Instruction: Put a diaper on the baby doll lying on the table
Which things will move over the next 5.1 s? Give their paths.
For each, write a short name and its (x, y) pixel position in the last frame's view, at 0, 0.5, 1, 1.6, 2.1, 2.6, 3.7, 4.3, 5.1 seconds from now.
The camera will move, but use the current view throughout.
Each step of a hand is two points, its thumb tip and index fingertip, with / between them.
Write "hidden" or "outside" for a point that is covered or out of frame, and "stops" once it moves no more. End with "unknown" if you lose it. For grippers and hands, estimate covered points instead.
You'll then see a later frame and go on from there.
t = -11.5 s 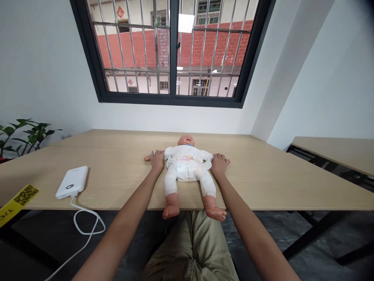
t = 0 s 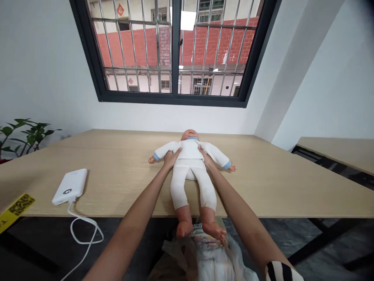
left hand: (182, 148)/(180, 149) (182, 151)/(180, 152) (180, 155)/(177, 162) (181, 164)/(181, 155) (183, 160)/(180, 157) (177, 157)/(175, 158) stops

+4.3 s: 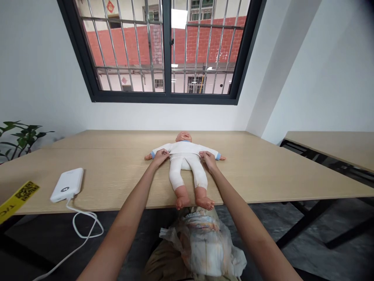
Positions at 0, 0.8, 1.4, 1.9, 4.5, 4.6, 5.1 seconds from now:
white printed diaper: (205, 244) (205, 244) (205, 244) (205, 244) (213, 271) stops
left hand: (170, 155)/(168, 154) (170, 155)/(168, 154) (171, 154)/(168, 154) (169, 149)/(169, 148) outside outside/(213, 272) outside
right hand: (202, 153)/(201, 155) (201, 153)/(201, 151) (206, 151)/(206, 150) (209, 151)/(215, 145) (198, 241)/(204, 232) (202, 237)/(207, 228) (203, 241)/(202, 209)

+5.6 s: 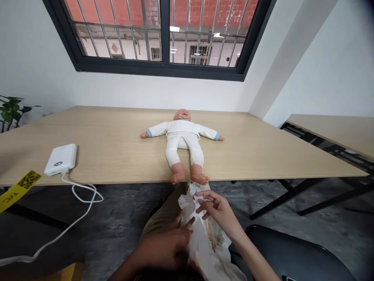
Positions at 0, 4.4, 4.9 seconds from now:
baby doll in white clothes: (182, 133) (186, 123) (186, 123)
left hand: (200, 266)/(214, 263) (182, 99)/(194, 108) (185, 96)/(193, 106)

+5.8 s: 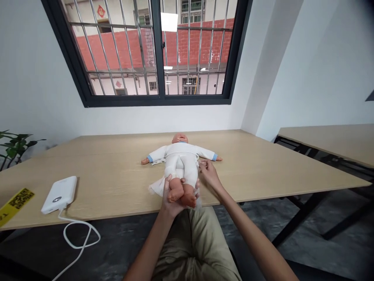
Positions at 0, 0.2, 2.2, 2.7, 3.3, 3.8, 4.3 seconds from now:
white printed diaper: (169, 178) (169, 178) (183, 156) stops
right hand: (199, 162)/(199, 162) (191, 167)/(191, 168) (187, 148)/(184, 146) unknown

